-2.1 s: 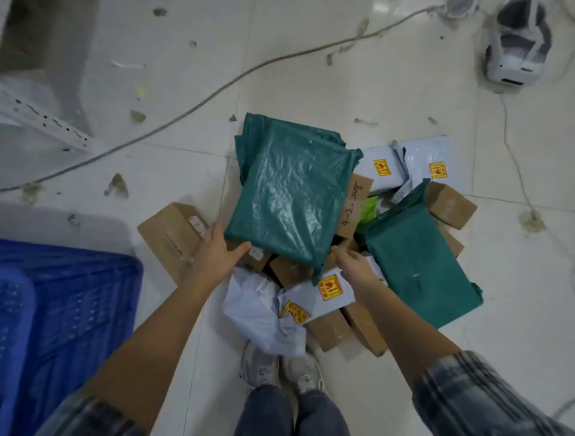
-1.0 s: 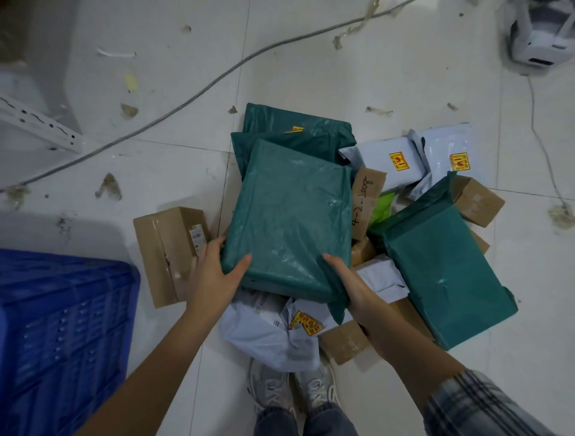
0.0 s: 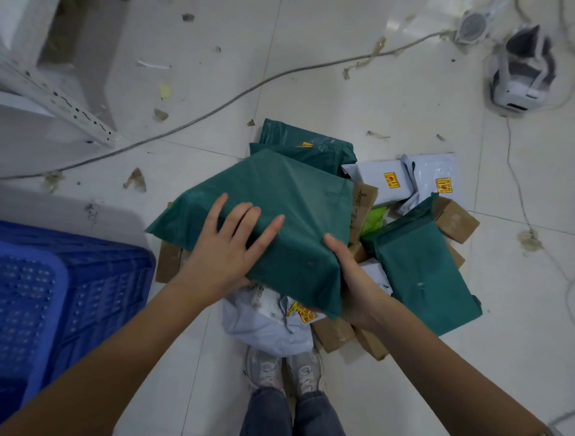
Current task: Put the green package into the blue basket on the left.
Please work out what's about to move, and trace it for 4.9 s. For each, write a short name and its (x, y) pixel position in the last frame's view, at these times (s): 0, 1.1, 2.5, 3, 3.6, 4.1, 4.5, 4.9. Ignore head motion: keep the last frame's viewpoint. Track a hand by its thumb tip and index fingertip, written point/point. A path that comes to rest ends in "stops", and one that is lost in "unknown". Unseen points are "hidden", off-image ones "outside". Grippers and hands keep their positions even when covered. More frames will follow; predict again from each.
green plastic mailer with white label: (270, 225) (122, 333) outside outside outside outside outside outside
left hand: (255, 257)/(269, 207) outside/(6, 389) outside outside outside outside outside outside
right hand: (323, 240)/(299, 248) (261, 276)/(250, 271) outside outside outside outside outside outside

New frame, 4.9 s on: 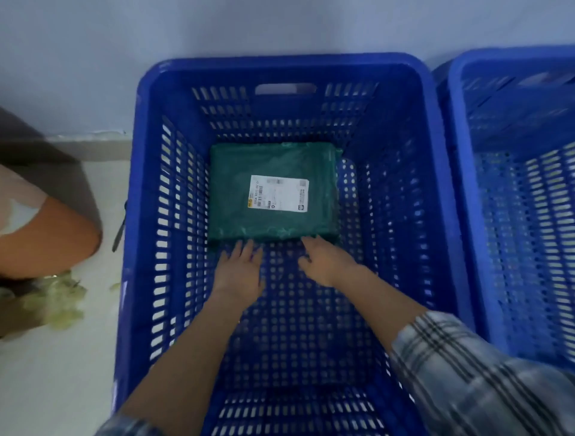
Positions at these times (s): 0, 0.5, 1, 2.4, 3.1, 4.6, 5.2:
left hand: (263, 277)/(259, 244) (348, 327)/(333, 275) outside outside outside outside outside
right hand: (298, 256)/(300, 236) (489, 319)/(501, 265) outside outside outside outside unknown

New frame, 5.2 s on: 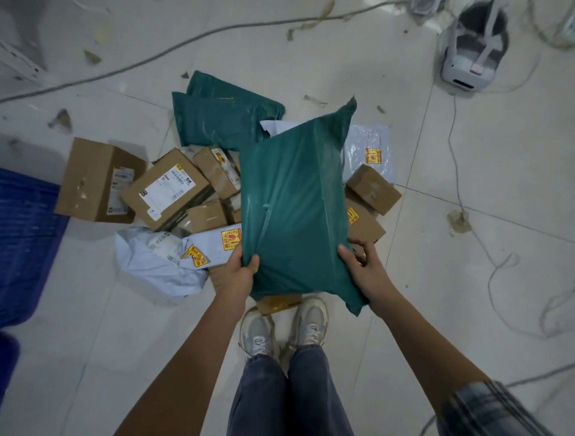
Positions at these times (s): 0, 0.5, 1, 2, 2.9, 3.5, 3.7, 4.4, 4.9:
green plastic mailer with scribbled label: (295, 211) (288, 216) (239, 195) (245, 206) (13, 309) outside outside outside outside
left hand: (255, 254)/(251, 235) (247, 235)/(255, 239) (258, 213)/(203, 215) (178, 251)/(196, 259) outside outside outside outside outside
right hand: (340, 242)/(342, 239) (293, 268)/(319, 232) (249, 265)/(272, 203) (250, 240)/(284, 199) outside outside outside outside outside

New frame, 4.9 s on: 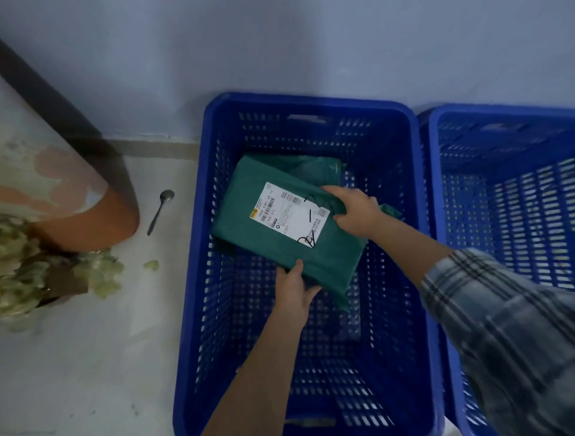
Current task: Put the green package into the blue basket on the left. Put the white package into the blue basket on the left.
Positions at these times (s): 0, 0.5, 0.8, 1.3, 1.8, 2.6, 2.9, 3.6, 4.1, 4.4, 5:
green plastic mailer with scribbled label: (292, 225) (288, 207) (292, 210) (288, 174) (287, 176) (281, 187) stops
left hand: (304, 259)/(296, 251) (305, 242)/(294, 240) (265, 281)/(294, 242) (256, 227)/(273, 195) (265, 242)/(276, 201) (299, 292)/(285, 266) (416, 329)/(411, 283) outside outside outside outside
right hand: (335, 213)/(319, 184) (337, 189)/(345, 162) (333, 300)/(323, 257) (326, 230)/(317, 198) (331, 233)/(322, 205) (380, 272)/(389, 248) (508, 328)/(525, 303) outside outside unknown

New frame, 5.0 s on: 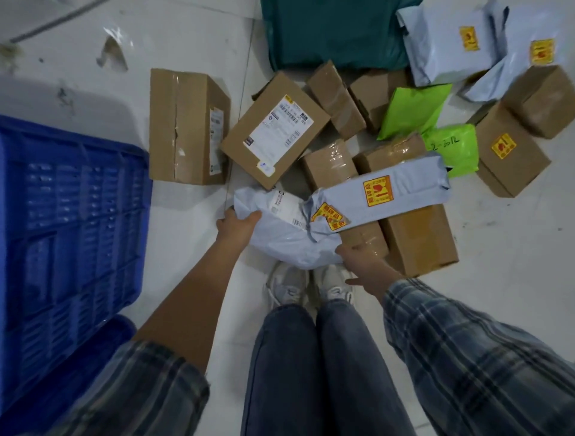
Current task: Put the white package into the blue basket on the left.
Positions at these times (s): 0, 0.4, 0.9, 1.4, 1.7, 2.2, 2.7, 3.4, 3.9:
white plastic mailer: (283, 229) (280, 232) (253, 228) (255, 229) (185, 242) outside outside outside outside
left hand: (259, 208)/(231, 206) (248, 216)/(241, 223) (170, 219)/(187, 219) (87, 167)/(140, 163) (130, 283)/(130, 256) outside outside outside outside
right hand: (335, 246)/(338, 251) (319, 245)/(321, 245) (322, 224)/(328, 235) (253, 210)/(255, 165) (180, 244)/(214, 198) outside outside outside outside

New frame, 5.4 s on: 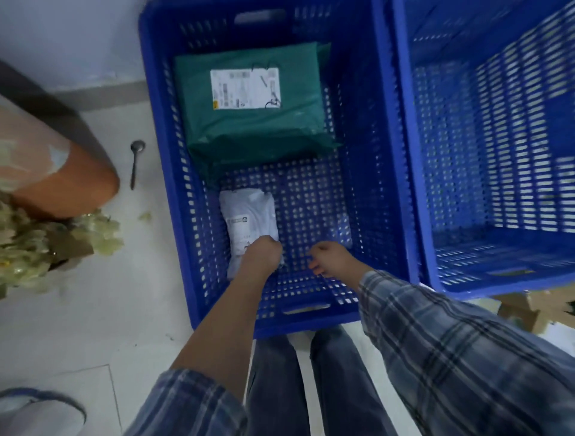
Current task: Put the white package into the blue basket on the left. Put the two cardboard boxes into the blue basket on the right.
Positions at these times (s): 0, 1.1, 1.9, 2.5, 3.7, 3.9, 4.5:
pair of flat cardboard boxes with white label: (559, 334) (559, 334) (559, 334) (549, 330) outside outside outside
left hand: (264, 249)/(277, 254) (552, 366)/(536, 343) outside/(557, 351) (551, 323)/(537, 324) outside outside outside
right hand: (309, 249)/(307, 255) outside outside outside outside outside outside

